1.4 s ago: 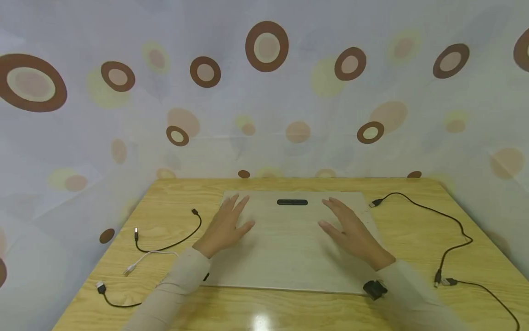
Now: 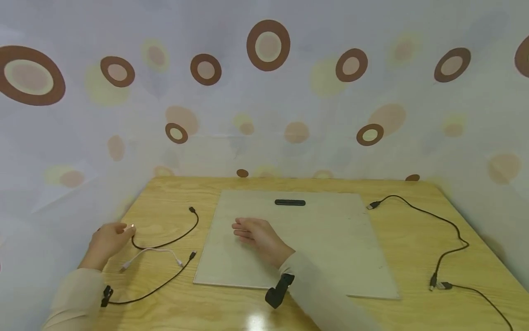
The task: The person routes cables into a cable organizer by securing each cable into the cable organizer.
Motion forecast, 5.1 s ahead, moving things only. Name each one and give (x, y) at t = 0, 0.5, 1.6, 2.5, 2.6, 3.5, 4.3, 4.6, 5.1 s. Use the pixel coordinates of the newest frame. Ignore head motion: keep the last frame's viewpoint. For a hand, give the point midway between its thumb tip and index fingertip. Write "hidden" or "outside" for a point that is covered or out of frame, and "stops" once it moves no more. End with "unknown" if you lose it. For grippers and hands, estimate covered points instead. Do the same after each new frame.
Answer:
short black USB cable: (170, 243) (170, 243) (173, 237) (173, 232) (173, 231) (178, 224) (185, 227) (188, 233) (189, 243)
right hand: (246, 218) (243, 221) (236, 220) (234, 222) (234, 222) (229, 226) (235, 221) stops

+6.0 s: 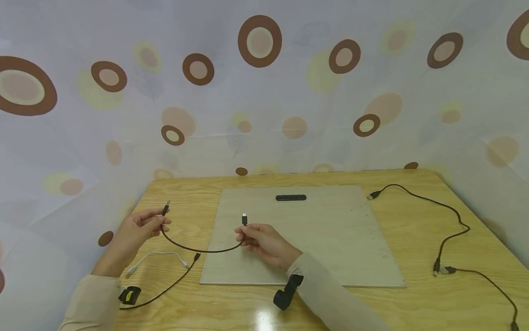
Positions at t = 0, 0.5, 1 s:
short black USB cable: (203, 251) (204, 252) (220, 249)
left hand: (175, 210) (179, 209) (192, 210)
right hand: (246, 228) (250, 228) (264, 227)

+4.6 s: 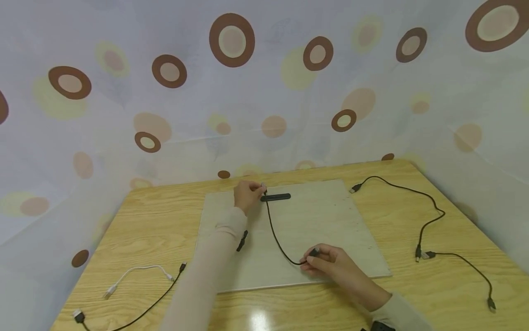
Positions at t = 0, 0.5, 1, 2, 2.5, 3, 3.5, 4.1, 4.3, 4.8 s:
right hand: (310, 255) (307, 257) (305, 260) (304, 266) (303, 265) (302, 266) (301, 267) (302, 263) (302, 261) (311, 260)

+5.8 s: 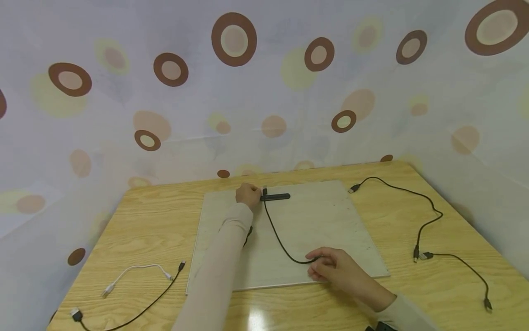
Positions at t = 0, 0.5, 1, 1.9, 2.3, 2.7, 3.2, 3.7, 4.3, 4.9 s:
left hand: (266, 192) (265, 189) (258, 183) (230, 195) (216, 208) (197, 215) (168, 223) (141, 238) (127, 263) (128, 272)
right hand: (313, 257) (312, 251) (306, 249) (289, 244) (286, 244) (276, 243) (261, 245) (252, 243) (240, 248) (237, 251)

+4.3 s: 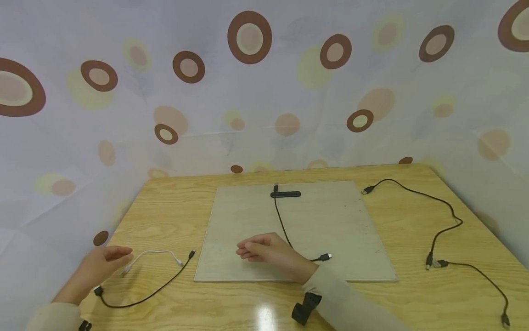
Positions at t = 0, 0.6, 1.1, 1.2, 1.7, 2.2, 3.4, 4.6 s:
short white USB cable: (154, 251) (154, 251) (155, 252) (156, 251) (155, 252) (155, 251) (160, 228) (186, 215)
left hand: (144, 248) (145, 257) (145, 265) (144, 265) (141, 265) (139, 263) (141, 234) (167, 222)

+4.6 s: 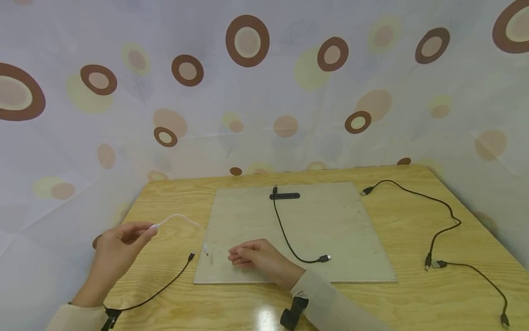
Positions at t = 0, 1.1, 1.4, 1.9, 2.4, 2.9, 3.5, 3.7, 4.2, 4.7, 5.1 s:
short white USB cable: (185, 217) (215, 220) (218, 219) (228, 220) (242, 221) (252, 220) (264, 216) (270, 215) (278, 213) stops
left hand: (166, 224) (193, 226) (195, 223) (205, 221) (219, 214) (232, 201) (247, 193) (254, 189) (273, 176) (281, 177) (285, 181)
right hand: (240, 248) (240, 253) (242, 253) (253, 251) (269, 248) (278, 248) (293, 243) (295, 241) (292, 241) (289, 238) (289, 238)

